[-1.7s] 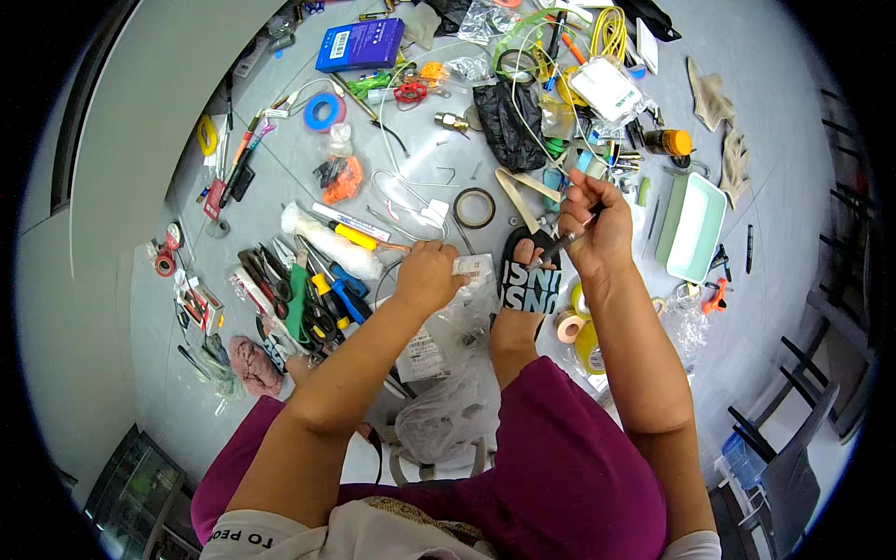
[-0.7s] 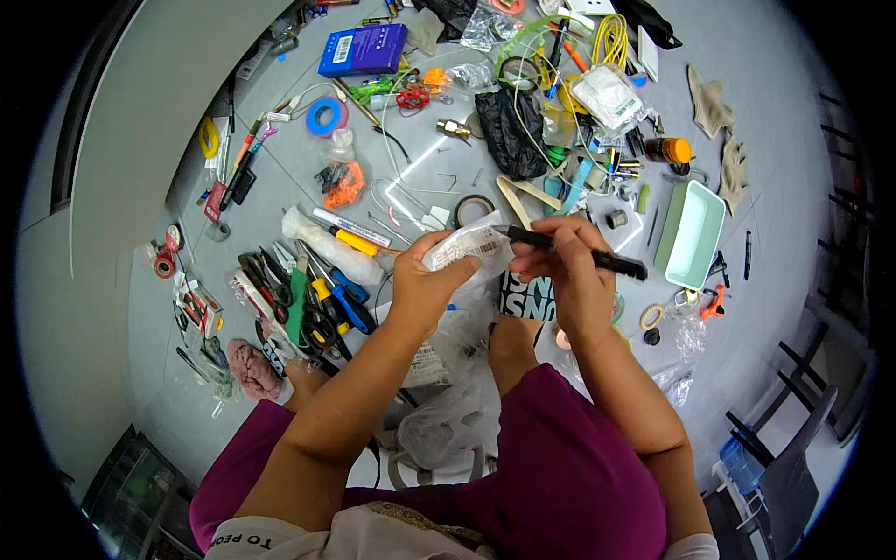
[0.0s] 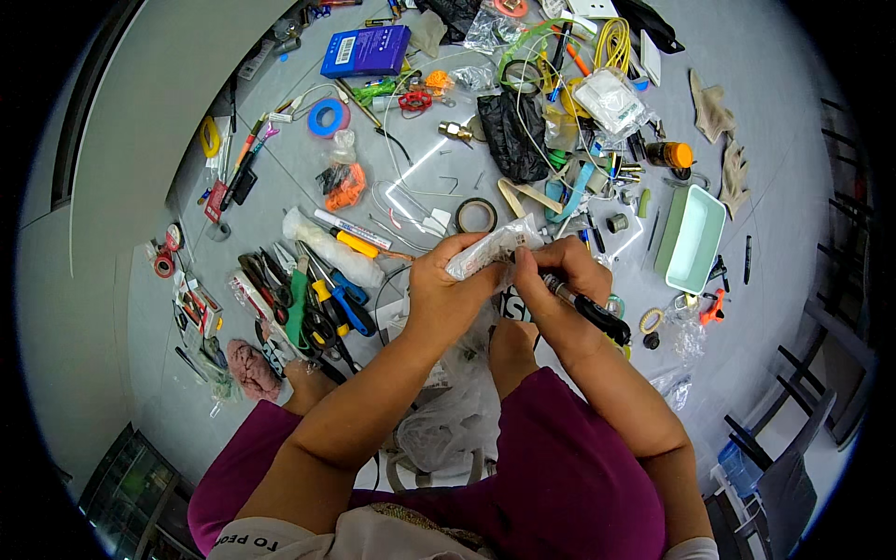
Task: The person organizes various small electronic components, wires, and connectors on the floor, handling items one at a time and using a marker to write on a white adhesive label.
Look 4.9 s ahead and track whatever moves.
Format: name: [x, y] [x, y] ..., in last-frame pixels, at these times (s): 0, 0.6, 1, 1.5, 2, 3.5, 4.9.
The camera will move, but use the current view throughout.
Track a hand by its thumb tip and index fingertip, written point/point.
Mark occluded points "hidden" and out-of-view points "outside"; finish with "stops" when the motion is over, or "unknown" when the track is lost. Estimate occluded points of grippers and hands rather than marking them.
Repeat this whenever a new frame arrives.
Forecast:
black marker pen: [578, 301] [578, 301] [577, 302] [581, 299] [597, 300] [585, 292] [597, 282]
right hand: [518, 258]/[535, 264] [520, 258]/[539, 266] [522, 258]/[540, 269] [525, 258]/[546, 270] [537, 253]/[551, 268] [524, 252]/[541, 263] [542, 244]/[556, 257]

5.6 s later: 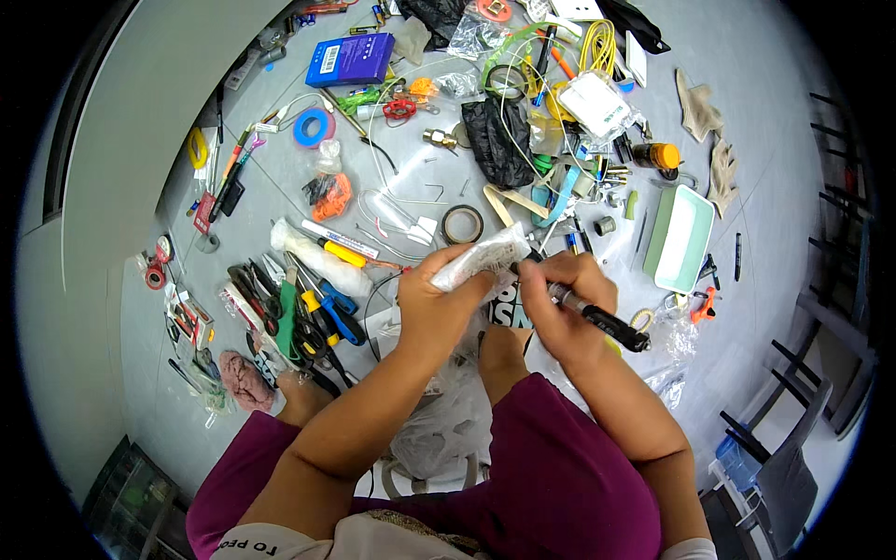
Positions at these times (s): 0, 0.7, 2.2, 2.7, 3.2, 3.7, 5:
black marker pen: [585, 308] [579, 254] [536, 249] [444, 292] [389, 385] hidden hidden
small plastic bag with white label: [482, 259] [465, 245] hidden [452, 264] stops
left hand: [488, 276]/[481, 250] [473, 261]/[461, 243] [509, 233]/[529, 256] [448, 274]/[458, 267] [382, 370]/[377, 369] [425, 320]/[406, 312] [505, 241]/[503, 232]
right hand: [518, 274]/[539, 278] [537, 233]/[551, 246] [563, 214]/[497, 258] [490, 240]/[430, 286] [400, 381]/[400, 362] [512, 234]/[513, 238] [618, 184]/[623, 173]

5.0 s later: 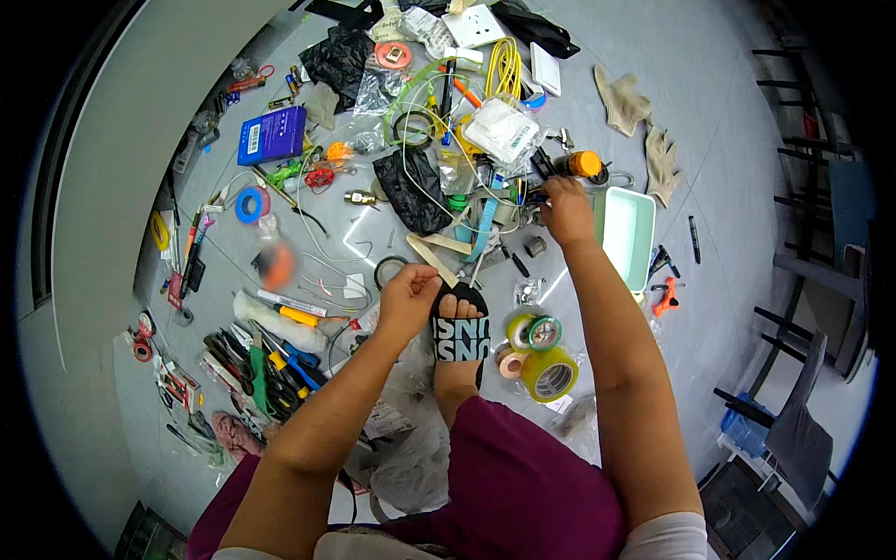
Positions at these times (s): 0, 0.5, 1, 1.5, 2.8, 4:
small bunch of batteries: [538, 197] [531, 200] [520, 250] [479, 282] [464, 275] [470, 289]
left hand: [437, 281]/[435, 272] [451, 287]/[450, 279] [472, 262]/[481, 257] [485, 298]/[493, 268] [470, 287]/[450, 215] [472, 293]/[447, 225]
right hand: [546, 200]/[549, 189] [527, 213]/[542, 194] [515, 249]/[498, 249] [467, 312]/[451, 283] [515, 187]/[525, 192] [504, 262]/[510, 240]

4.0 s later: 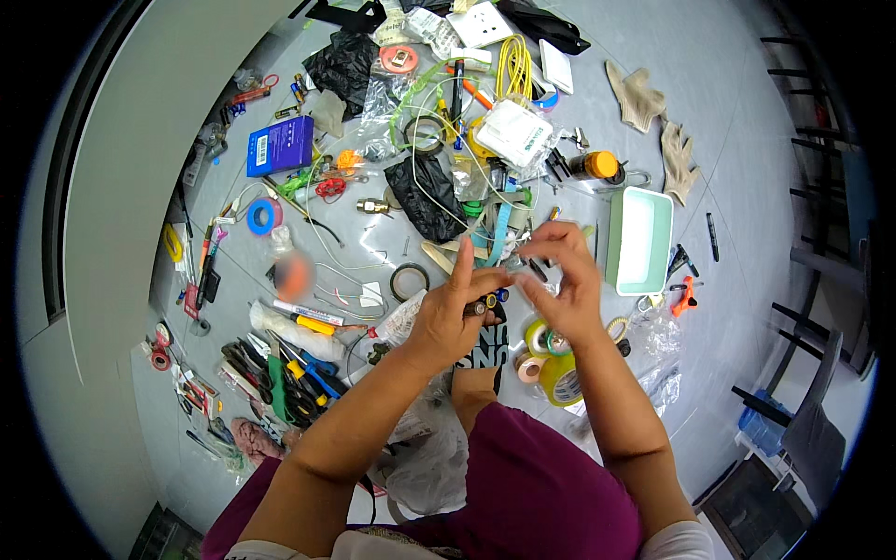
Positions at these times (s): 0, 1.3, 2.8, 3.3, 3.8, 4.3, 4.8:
small bunch of batteries: [486, 302] [477, 312] [389, 263] [392, 264] [429, 249] [628, 246] [623, 209]
left hand: [489, 302]/[461, 236] [485, 298]/[494, 290] [388, 245]/[391, 239] [388, 250]/[392, 240] [423, 235]/[433, 227] [529, 265]/[546, 265] [491, 265]/[508, 273]
right hand: [520, 272]/[526, 249] [547, 220]/[560, 217] [473, 139]/[477, 136] [472, 160]/[482, 151] [460, 240]/[454, 223] [631, 218]/[626, 224] [619, 217]/[626, 202]

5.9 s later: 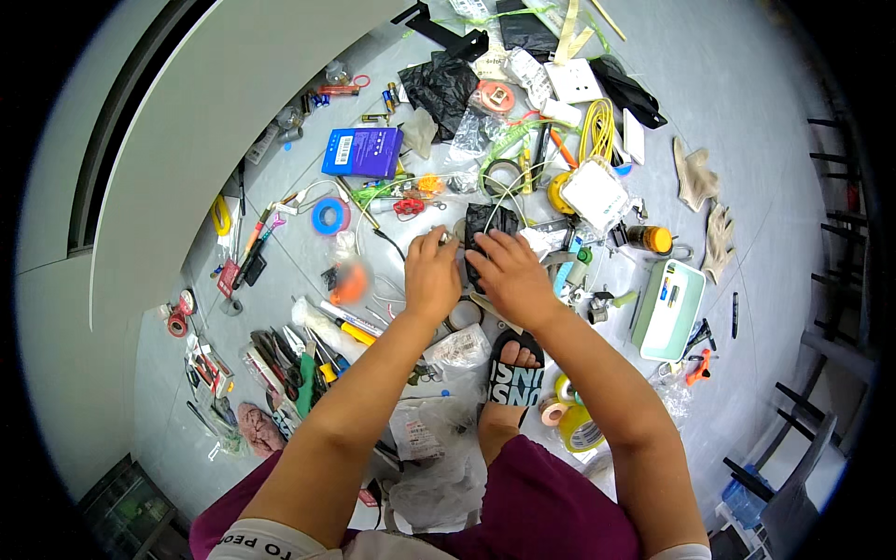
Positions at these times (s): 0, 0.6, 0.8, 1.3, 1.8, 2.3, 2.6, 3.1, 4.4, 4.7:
blue and purple box: [361, 151] [361, 150] [353, 162] [413, 263] stops
black plastic bag: [490, 238] [523, 258] [524, 254] [521, 250] [515, 248] [518, 273] stops
crumpled clear plastic wrapper: hidden hidden hidden [363, 137] [371, 164] [348, 174] hidden hidden [349, 214] [349, 214]
large handful of batteries: [389, 98] [389, 98] [389, 98] [389, 98] [389, 98] [389, 98] [389, 98] [397, 99] [391, 140] [398, 147]
red lighter: [339, 90] [339, 90] [339, 90] [339, 90] [339, 90] [339, 90] [339, 90] [339, 90] [353, 92] [375, 111]
left hand: [454, 261]/[456, 244] [377, 176]/[387, 123] [366, 185]/[376, 130] [418, 168]/[411, 145] [375, 163]/[358, 164] [343, 194]/[346, 189] [351, 211]/[355, 207] [379, 129]/[382, 116] [339, 101]/[332, 86] [357, 146]/[361, 127]
right hand: [492, 282]/[484, 251] [493, 306]/[497, 281] [494, 283]/[495, 260] [502, 280]/[498, 259] [490, 268]/[485, 247] [423, 213]/[421, 199] [377, 178]/[380, 164] [398, 93]/[408, 84] [383, 117]/[393, 110] [386, 125]/[393, 121]

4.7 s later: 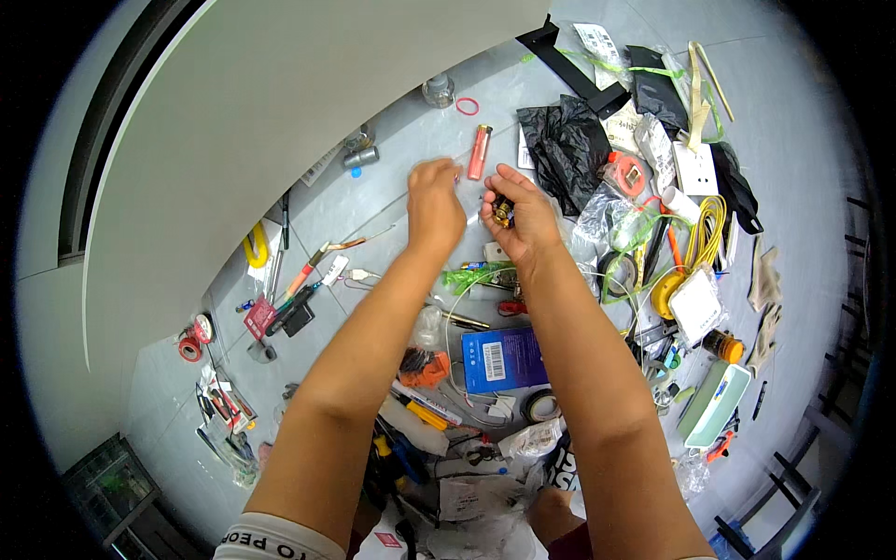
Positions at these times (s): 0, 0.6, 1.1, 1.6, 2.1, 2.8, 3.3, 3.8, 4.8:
large handful of batteries: [503, 210] [570, 308] [607, 388] [618, 412] [627, 432] [640, 422] [585, 462] [577, 469] [561, 465]
small clear zip bag: hidden hidden [587, 248] [587, 248] [587, 248] [576, 275] [585, 455] [554, 489] [549, 458]
left hand: [444, 191]/[452, 168] [461, 238]/[460, 223] [586, 376]/[595, 370] [630, 416]/[622, 390] [628, 440]/[629, 398] [562, 277]/[560, 267] [565, 443]/[563, 433] [543, 490]/[541, 482] [536, 465]/[533, 461]
right hand: [491, 178]/[494, 170] [550, 288]/[552, 272] [597, 380]/[589, 367] [611, 402]/[595, 395] [644, 394]/[616, 396] [665, 399]/[637, 386] [582, 453]/[577, 444] [555, 471]/[557, 462] [549, 456]/[542, 454]

